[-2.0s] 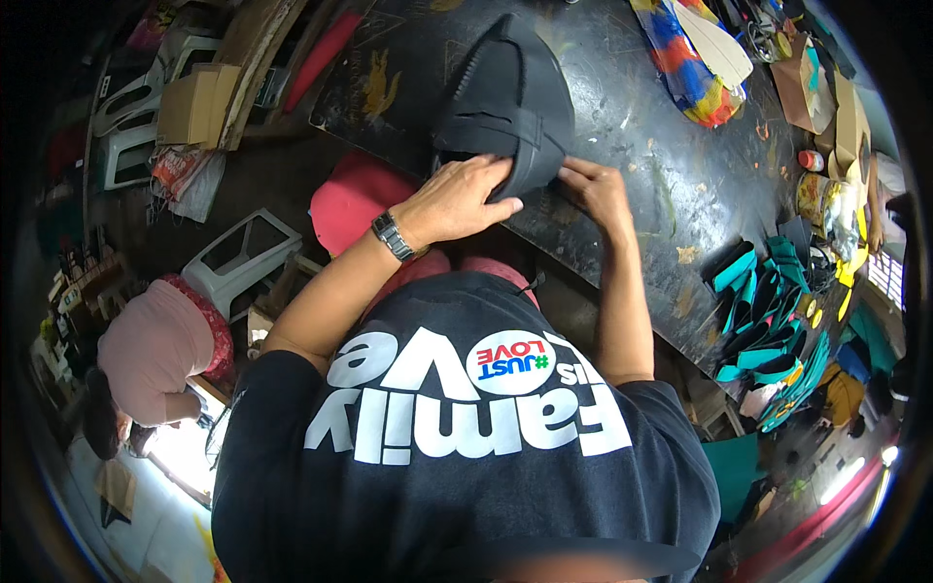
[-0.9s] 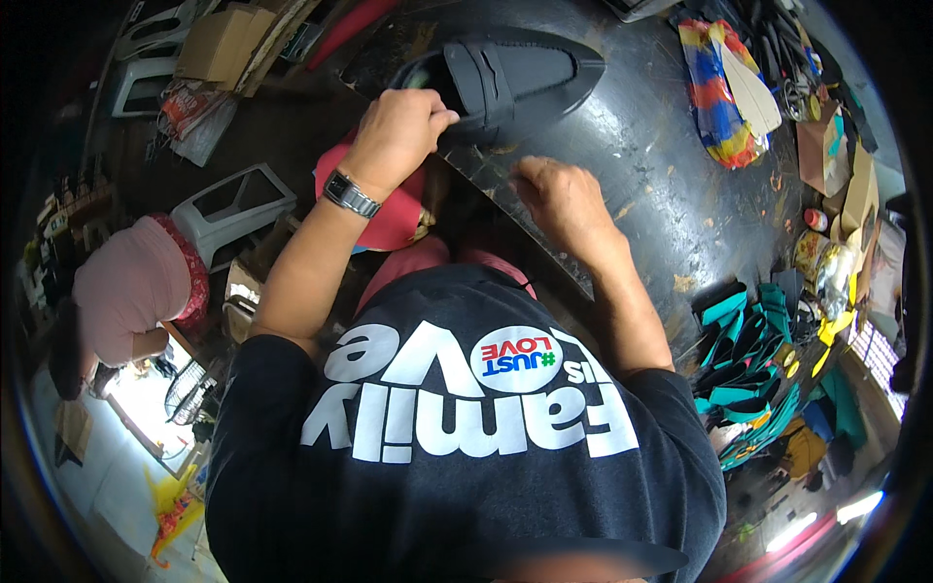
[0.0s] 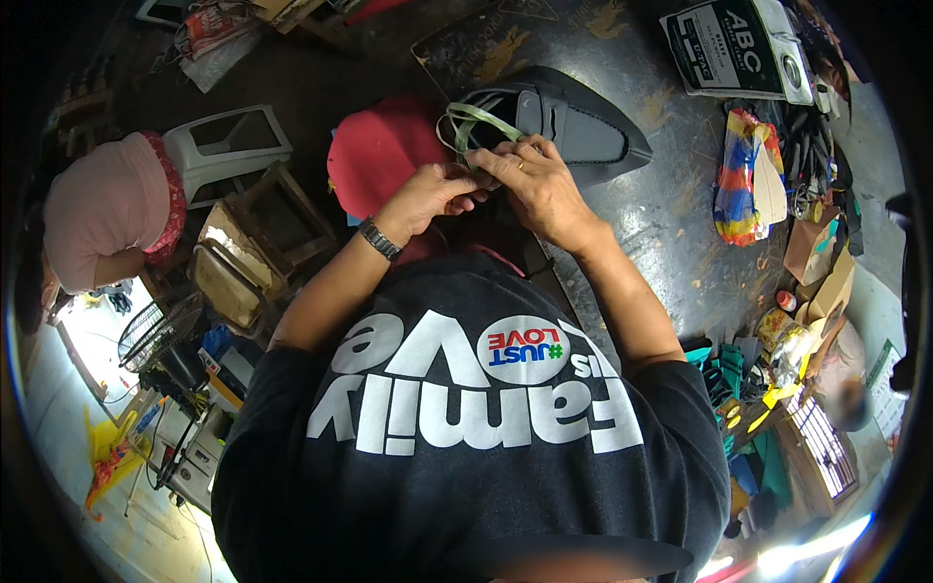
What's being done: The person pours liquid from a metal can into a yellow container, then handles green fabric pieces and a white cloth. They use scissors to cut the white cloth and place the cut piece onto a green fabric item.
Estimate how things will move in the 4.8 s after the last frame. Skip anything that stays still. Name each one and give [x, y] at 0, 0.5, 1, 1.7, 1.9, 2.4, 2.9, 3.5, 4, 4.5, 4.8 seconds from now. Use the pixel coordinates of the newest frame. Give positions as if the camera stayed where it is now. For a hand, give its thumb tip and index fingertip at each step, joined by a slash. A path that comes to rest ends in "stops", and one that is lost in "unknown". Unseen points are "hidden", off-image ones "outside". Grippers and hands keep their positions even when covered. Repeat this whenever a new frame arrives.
pale green tying strip: [474, 128] [518, 110] [501, 106] [532, 163] [534, 167] [394, 134] [407, 120] [446, 144] [435, 123] [485, 178] [493, 173]
left hand: [480, 173]/[483, 188] [480, 187]/[480, 197] [485, 163]/[494, 163] [467, 152]/[461, 155] [464, 151]/[461, 162] [465, 175]/[461, 150] [450, 158]/[456, 158] [463, 169]/[464, 172] [476, 164]/[476, 154] [482, 154]/[495, 152] [488, 160]/[488, 159]
right hand: [505, 182]/[473, 152] [497, 191]/[481, 174] [499, 173]/[497, 160] [608, 167]/[599, 189] [600, 182]/[596, 204] [378, 195]/[400, 176] [458, 171]/[442, 142] [476, 175]/[478, 168] [486, 170]/[488, 156] [491, 180]/[504, 169] [521, 182]/[527, 182]

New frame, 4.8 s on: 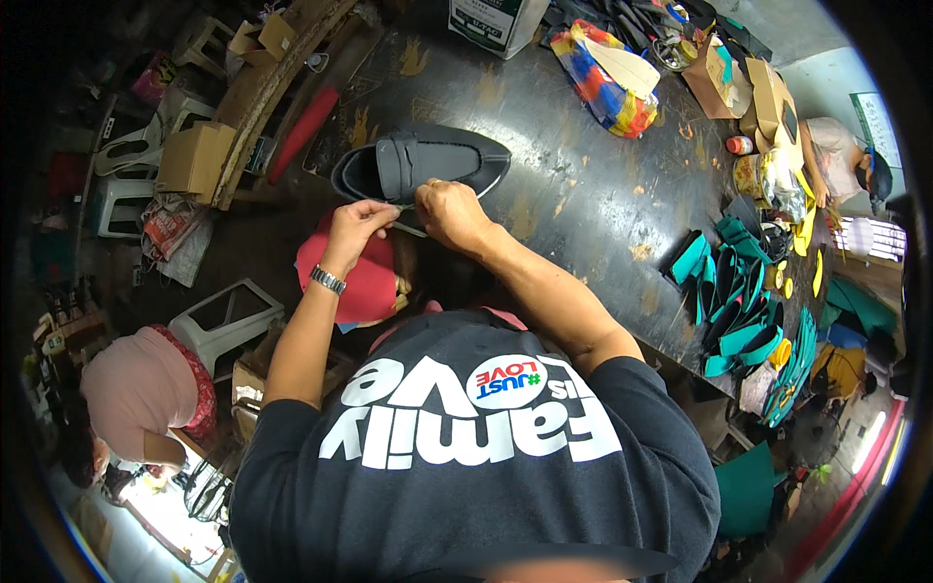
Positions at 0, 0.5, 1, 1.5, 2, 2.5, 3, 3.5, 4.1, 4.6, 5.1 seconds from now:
pale green tying strip: [404, 219] [361, 177] [361, 176] [361, 175] [361, 175] [361, 175] [361, 175] hidden hidden hidden hidden
rectangular metal can: [496, 20] [496, 20] [491, 4] [619, 166] [619, 213] [619, 190] [687, 261] [763, 350] [761, 370] [760, 380] [783, 401]
small round metal cap: outside outside outside [655, 186] [624, 225] [629, 156] [707, 221] [774, 326] [784, 353] [790, 358] [800, 347]
left hand: [393, 210]/[394, 211] [351, 175]/[342, 179] [390, 134]/[388, 116] [562, 245]/[582, 168] [588, 273]/[602, 181] [563, 204]/[571, 183] [625, 264]/[630, 243] [771, 323]/[779, 311] [768, 356]/[773, 349] [776, 360]/[776, 356] [788, 345]/[787, 343]
right hand: [423, 210]/[426, 206] [499, 37]/outside [498, 21]/outside [589, 210]/[691, 195] [677, 298]/[708, 289] [641, 289]/[699, 252] [688, 345]/[757, 317] [742, 390]/[793, 377] [748, 406]/[787, 386] [750, 419]/[788, 397] [776, 428]/[808, 404]

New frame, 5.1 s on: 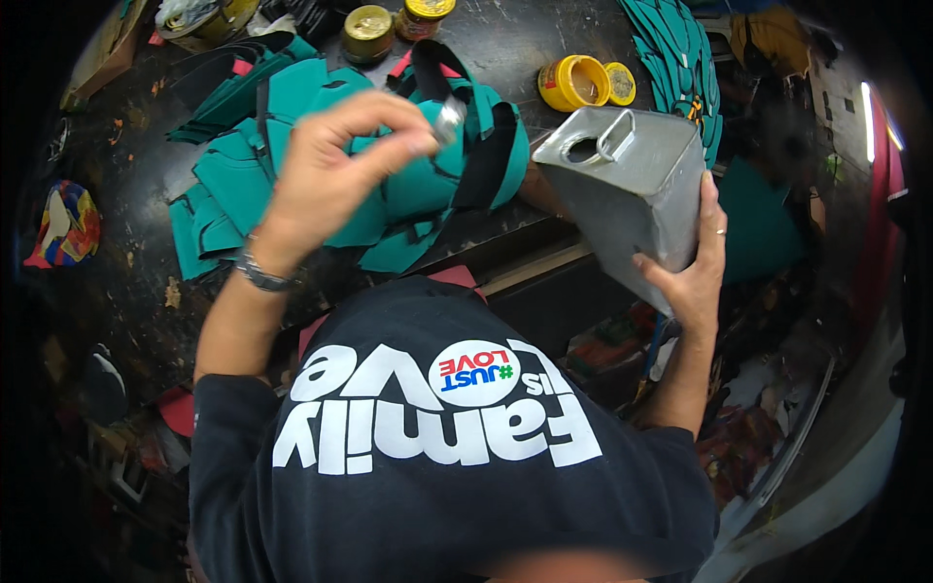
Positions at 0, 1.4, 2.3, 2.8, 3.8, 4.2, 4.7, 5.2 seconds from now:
rectangular metal can: [627, 197] [669, 67] [659, 147] [652, 142] [677, 132] [665, 131] [728, 141] [668, 161]
small round metal cap: [449, 120] [576, 158] [569, 70] [597, 71] [581, 63] [620, 76] [584, 73] [577, 82]
left hand: [418, 147]/[423, 137] [569, 176]/[568, 165] [562, 81]/[555, 71] [593, 69]/[590, 63] [569, 68]/[576, 66] [604, 85]/[614, 83] [569, 81]/[580, 76] [569, 85]/[572, 78]
right hand: [644, 260]/[706, 172] [736, 108]/[671, 22] [664, 187]/[709, 127] [657, 186]/[701, 127] [672, 177]/[727, 132] [658, 184]/[710, 134] [714, 189]/[781, 177] [657, 203]/[722, 189]

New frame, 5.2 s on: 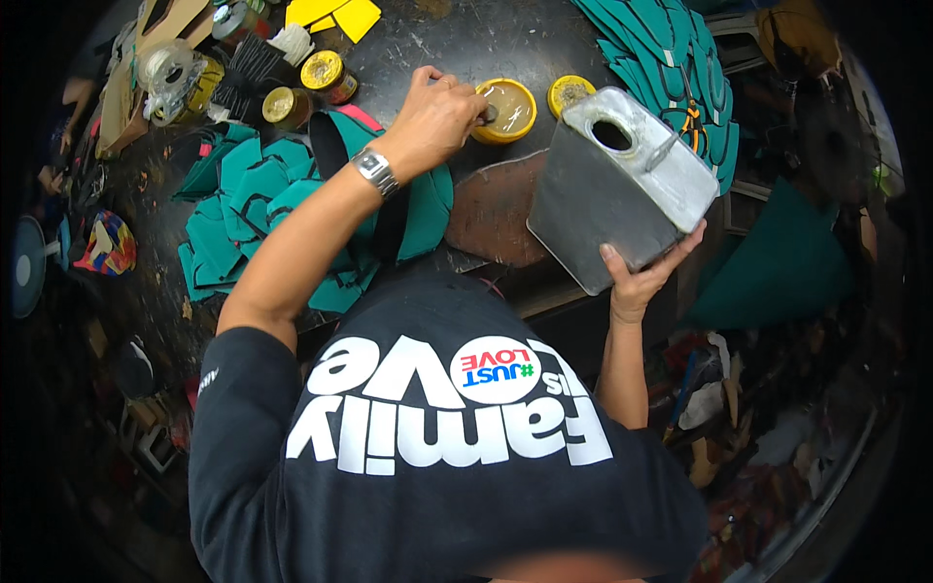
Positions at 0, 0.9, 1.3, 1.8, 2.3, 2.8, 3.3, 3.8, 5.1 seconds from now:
rectangular metal can: [620, 187] [605, 209] [607, 210] [608, 216] [605, 211] [606, 203] [604, 206] [606, 203] hidden
small round metal cap: [487, 112] [513, 104] [576, 187] [580, 199] [572, 197] [567, 189] [556, 199] [560, 198] [581, 223]
left hand: [478, 117]/[481, 108] [504, 119]/[504, 107] [555, 207]/[566, 201] [572, 233]/[582, 207] [558, 233]/[574, 216] [544, 212]/[555, 204] [524, 224]/[540, 216] [553, 236]/[557, 212] [567, 236]/[571, 211]
right hand: [602, 243]/[703, 216] [581, 274]/[668, 239] [575, 274]/[663, 237] [575, 281]/[656, 235] [587, 271]/[609, 232] [580, 275]/[662, 218] [570, 276]/[597, 227] [568, 279]/[595, 229] unknown

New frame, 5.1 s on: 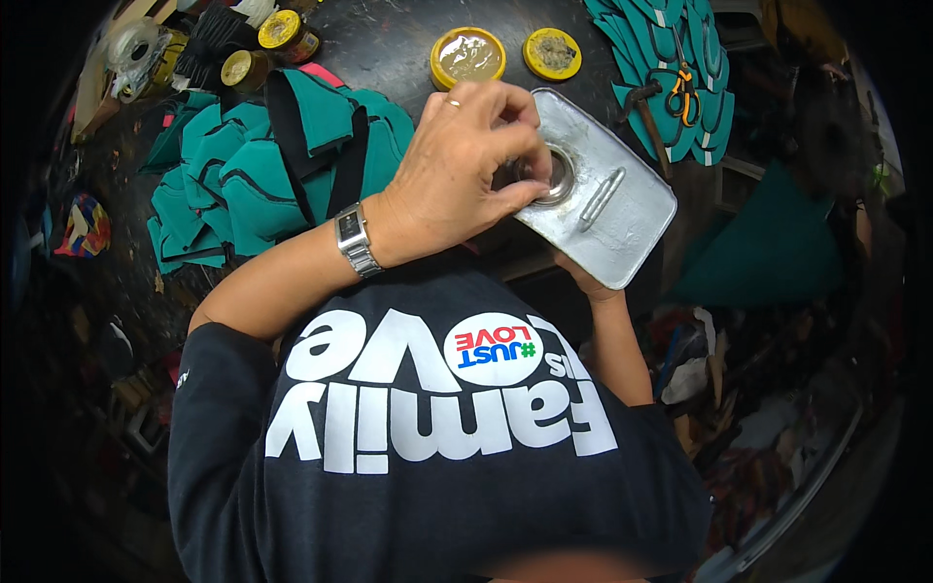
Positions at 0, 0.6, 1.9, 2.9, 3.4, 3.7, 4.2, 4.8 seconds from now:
rectangular metal can: hidden [575, 192] [570, 104] [116, 255] [91, 274] [92, 276] [94, 289] [94, 289]
small round metal cap: [547, 175] [538, 173] [451, 101] [97, 288] [73, 305] [71, 308] hidden hidden
left hand: [531, 190]/[534, 161] [549, 182]/[536, 84] [342, 168]/outside [95, 293]/[86, 280] [77, 309]/[75, 307] [73, 310]/[70, 308] [55, 329]/[53, 328] [141, 256]/[124, 252]

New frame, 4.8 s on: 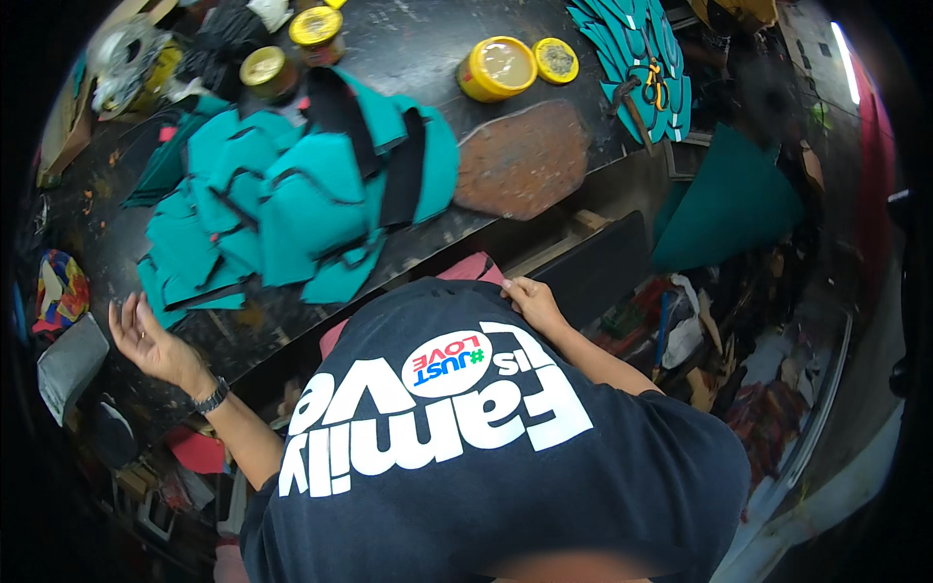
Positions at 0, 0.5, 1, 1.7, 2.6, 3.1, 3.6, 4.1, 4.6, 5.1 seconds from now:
left hand: [139, 307]/[116, 304] [319, 341]/[295, 343] [400, 319]/[402, 327] [432, 340]/[429, 343] [378, 292]/[367, 284] [404, 297]/[396, 306] [419, 310]/[408, 324] [400, 292]/[394, 302] [391, 249]/[384, 253] [439, 323]/[403, 338]
right hand: [503, 283]/[504, 299] [595, 290]/[594, 297] [588, 258]/[587, 262] [554, 254]/[546, 245] [563, 218]/[555, 213] [547, 194]/[546, 194] [556, 214]/[562, 215] [556, 190]/[560, 193] [565, 183]/[565, 182] [570, 187]/[568, 185]

